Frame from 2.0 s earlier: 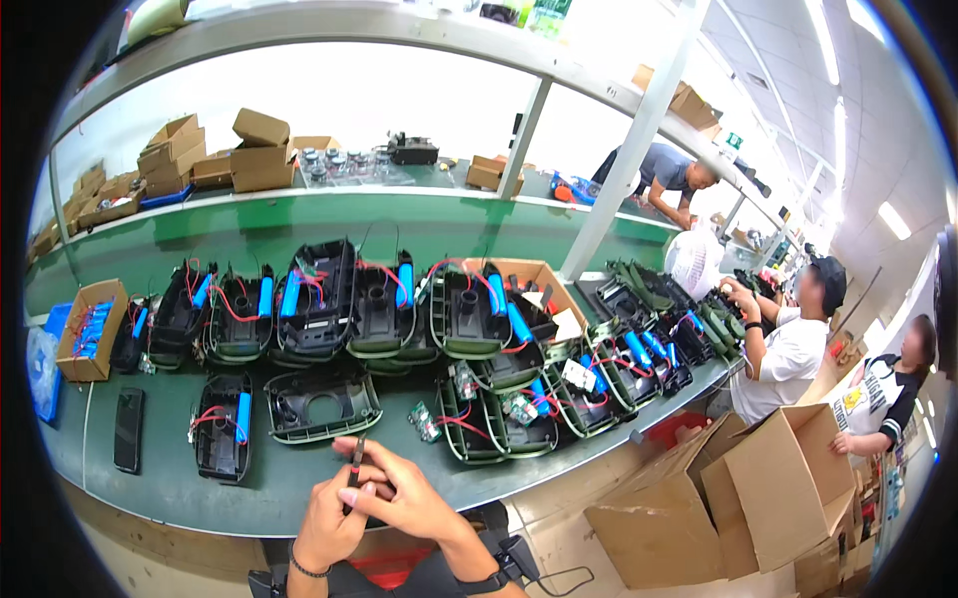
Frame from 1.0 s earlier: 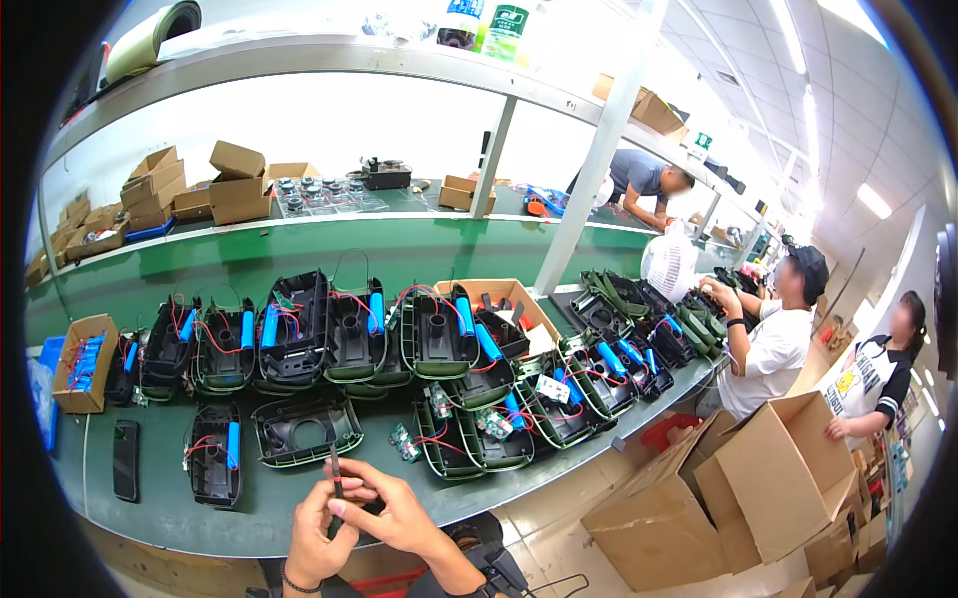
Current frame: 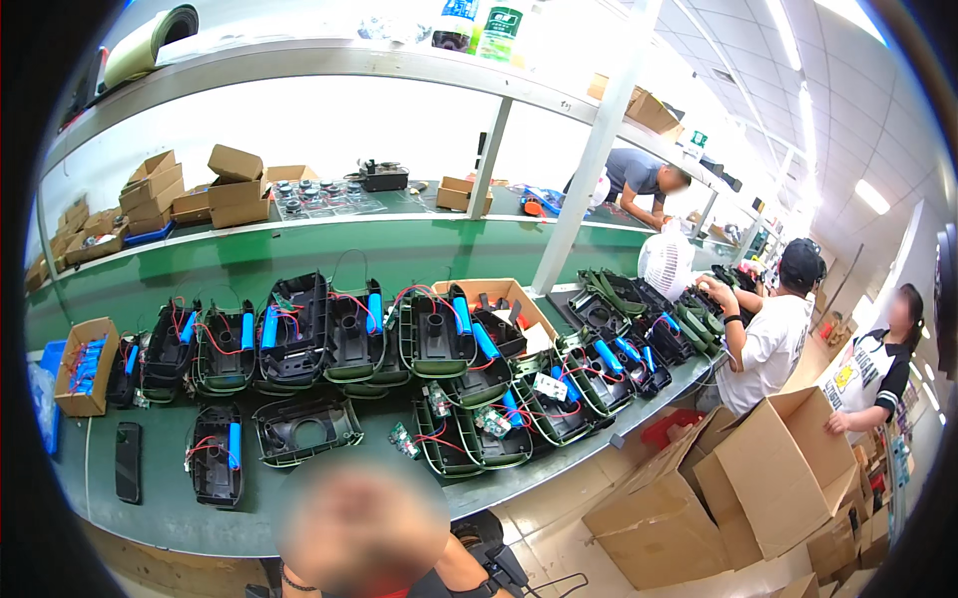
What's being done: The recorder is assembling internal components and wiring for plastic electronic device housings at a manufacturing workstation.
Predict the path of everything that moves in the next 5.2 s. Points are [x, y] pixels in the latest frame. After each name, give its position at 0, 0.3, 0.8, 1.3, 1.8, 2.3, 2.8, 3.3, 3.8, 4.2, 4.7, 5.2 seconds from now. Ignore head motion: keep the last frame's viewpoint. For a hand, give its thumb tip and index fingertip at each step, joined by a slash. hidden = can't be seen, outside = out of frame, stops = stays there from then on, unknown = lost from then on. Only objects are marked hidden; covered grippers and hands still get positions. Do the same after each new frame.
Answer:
left hand: [362, 528]/[359, 487] [355, 527]/[357, 484] [316, 495]/[344, 480] [322, 499]/[352, 479] [314, 501]/[343, 481] [312, 497]/[344, 480] [316, 498]/[349, 480] [314, 500]/[346, 482] [317, 499]/[350, 478] [325, 497]/[356, 476] stops

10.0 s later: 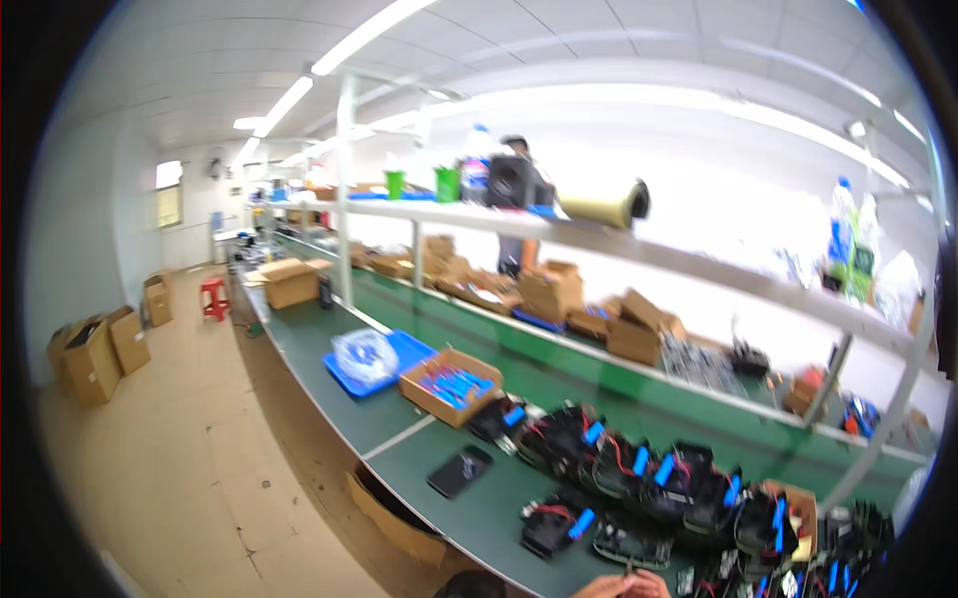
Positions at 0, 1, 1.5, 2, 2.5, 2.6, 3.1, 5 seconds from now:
left hand: [635, 580]/[648, 589] [625, 581]/[647, 586] [632, 579]/[650, 583] [630, 579]/[647, 584] [628, 587]/[646, 589] [628, 588]/[646, 589] [626, 592]/[645, 588] [611, 587]/[626, 588]

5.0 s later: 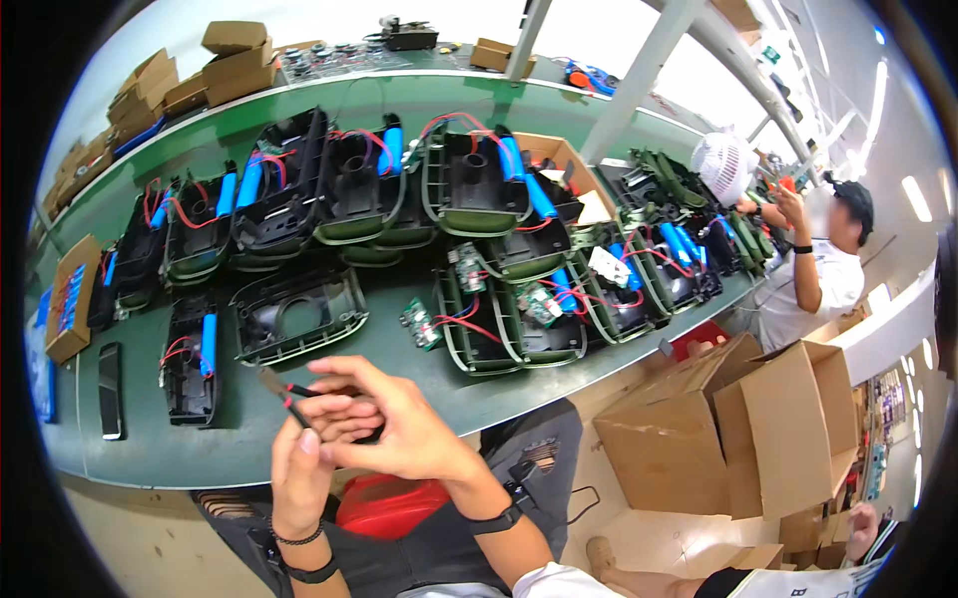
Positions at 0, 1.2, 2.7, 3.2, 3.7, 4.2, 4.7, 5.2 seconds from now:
cutting pliers with black and red handles: [292, 402] [335, 328] [353, 345] [360, 371] [361, 413] [360, 419] [377, 413] [380, 421]
left hand: [306, 427]/[342, 397] [321, 390]/[324, 372] [310, 393]/[302, 384] [316, 397]/[296, 375] [349, 429]/[311, 356] [351, 431]/[321, 391] [356, 410]/[333, 389] [361, 419]/[315, 349]
right hand: [329, 449]/[317, 362] [375, 355]/[371, 373] [340, 390]/[353, 370] [347, 384]/[366, 331] [356, 411]/[369, 384] [344, 438]/[352, 381] [343, 448]/[347, 380] [330, 452]/[327, 386]

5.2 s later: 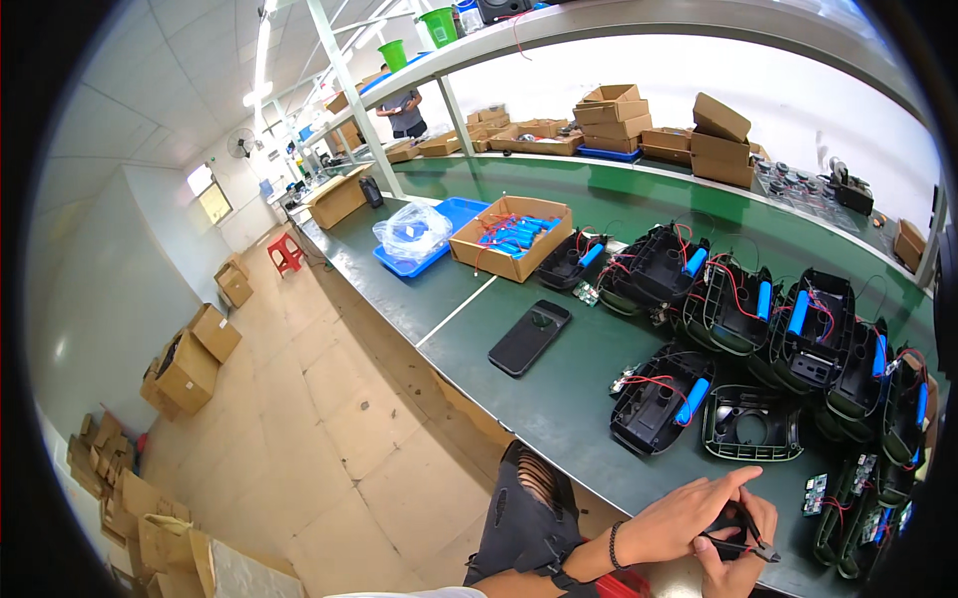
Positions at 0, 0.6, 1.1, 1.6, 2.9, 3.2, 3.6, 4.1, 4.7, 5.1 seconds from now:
cutting pliers with black and red handles: [745, 541] [744, 547] [760, 542] [753, 541] [752, 545] hidden [794, 550] [722, 497] [737, 499] [728, 516]
left hand: [728, 530]/[754, 463] [727, 531]/[759, 469] [725, 528]/[747, 485] [719, 524]/[738, 495] [717, 503]/[728, 485] [716, 502]/[726, 485] [713, 501]/[725, 472] [719, 495]/[724, 466] [726, 492]/[730, 470] [731, 502]/[727, 476]
right hand: [695, 537]/[739, 493] [705, 531]/[753, 491] [711, 533]/[749, 504] [706, 534]/[744, 504] [709, 551]/[736, 524] unknown

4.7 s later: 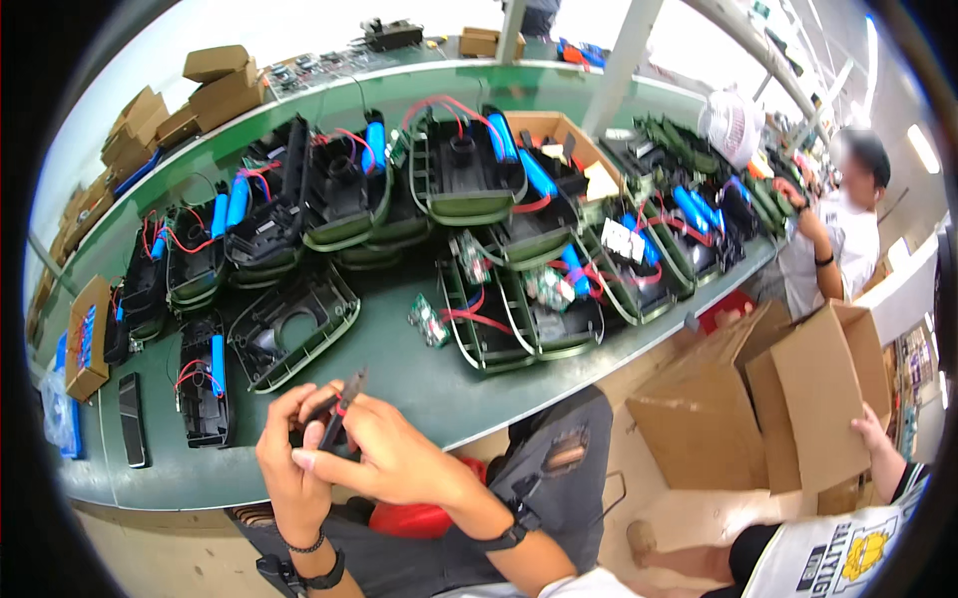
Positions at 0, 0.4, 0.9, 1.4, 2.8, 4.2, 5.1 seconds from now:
cutting pliers with black and red handles: [338, 408] [345, 431] [343, 437] [334, 454] [319, 485] [335, 481] [338, 483]
left hand: [315, 416]/[313, 388] [312, 429]/[310, 397] [306, 425]/[309, 394] [295, 421]/[303, 393] [279, 435]/[296, 400] [297, 434]/[311, 407] [269, 432]/[294, 424]
right hand: [308, 458]/[318, 421] [313, 490]/[308, 434] [318, 494]/[321, 436] [316, 510]/[325, 455] [312, 541]/[318, 460] [316, 534]/[333, 472] [320, 535]/[326, 476]

